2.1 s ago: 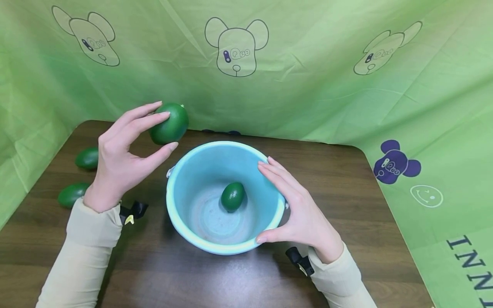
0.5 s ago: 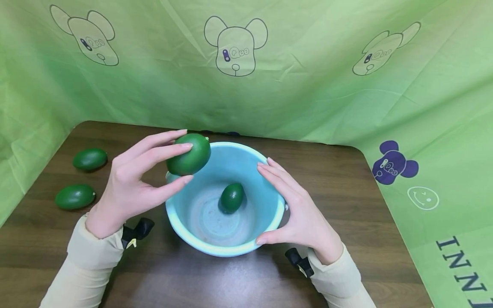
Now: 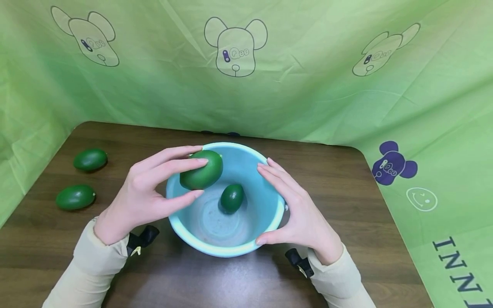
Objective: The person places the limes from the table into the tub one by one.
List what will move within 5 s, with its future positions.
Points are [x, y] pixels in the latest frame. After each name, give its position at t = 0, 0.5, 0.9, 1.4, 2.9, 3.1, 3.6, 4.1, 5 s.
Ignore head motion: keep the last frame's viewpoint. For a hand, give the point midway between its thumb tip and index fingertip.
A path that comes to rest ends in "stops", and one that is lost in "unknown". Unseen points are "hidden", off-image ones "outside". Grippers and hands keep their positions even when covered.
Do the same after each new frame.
green lime: [201, 169] [205, 177] [207, 183] [206, 186] [205, 199] [206, 201] [207, 204] [208, 207] [200, 213]
left hand: [217, 176] [221, 184] [224, 190] [223, 192] [223, 207] [224, 209] [226, 213] stops

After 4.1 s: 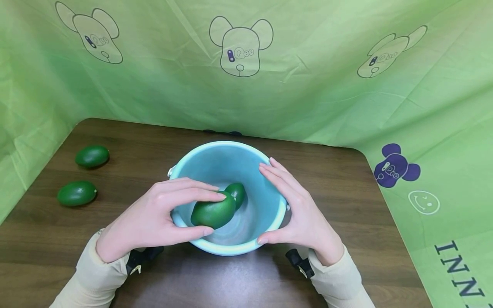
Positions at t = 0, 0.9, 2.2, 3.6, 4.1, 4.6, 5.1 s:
left hand: [231, 216] [230, 215] [222, 197] [184, 165] [171, 156] [159, 150] [145, 142]

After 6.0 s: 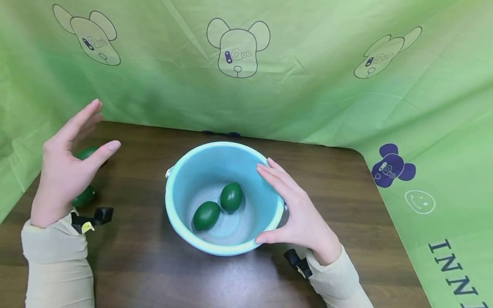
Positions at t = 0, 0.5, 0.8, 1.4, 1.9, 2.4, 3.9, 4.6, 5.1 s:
left hand: [121, 125] [107, 112] [101, 107] [96, 106] [100, 115] [107, 132] [118, 154] [118, 155] [117, 151]

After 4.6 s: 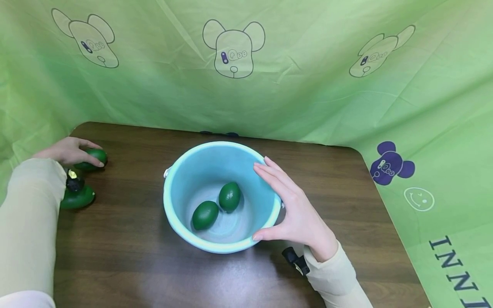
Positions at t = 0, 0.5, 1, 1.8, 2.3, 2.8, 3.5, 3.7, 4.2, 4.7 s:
green lime: [90, 159] [89, 154] [89, 152] [98, 145] [103, 142] [111, 141] [116, 140] [118, 140] [120, 139] [123, 138]
left hand: [117, 156] [116, 152] [115, 149] [124, 142] [130, 139] [137, 138] [141, 137] [142, 137] [144, 136] [147, 136]

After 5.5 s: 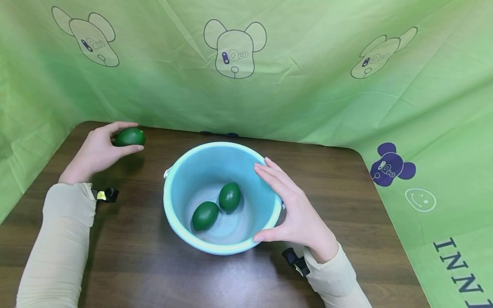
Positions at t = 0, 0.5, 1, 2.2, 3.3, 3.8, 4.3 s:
green lime: [129, 139] [137, 138] [142, 139] [151, 146] [162, 160] [171, 165] [176, 166]
left hand: [152, 135] [160, 134] [164, 136] [174, 147] [183, 166] [192, 168] [196, 172]

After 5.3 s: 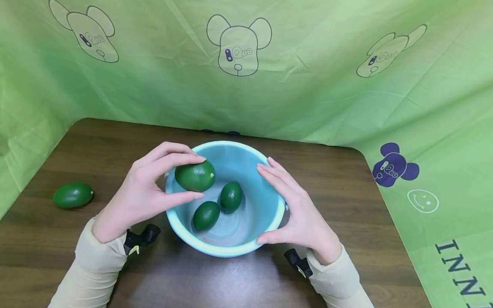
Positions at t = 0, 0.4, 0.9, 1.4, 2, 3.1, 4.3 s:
green lime: [195, 175] [199, 174] [201, 173] [215, 191] stops
left hand: [215, 181] [218, 180] [219, 180] [220, 173] [220, 173] [207, 164] [183, 147]

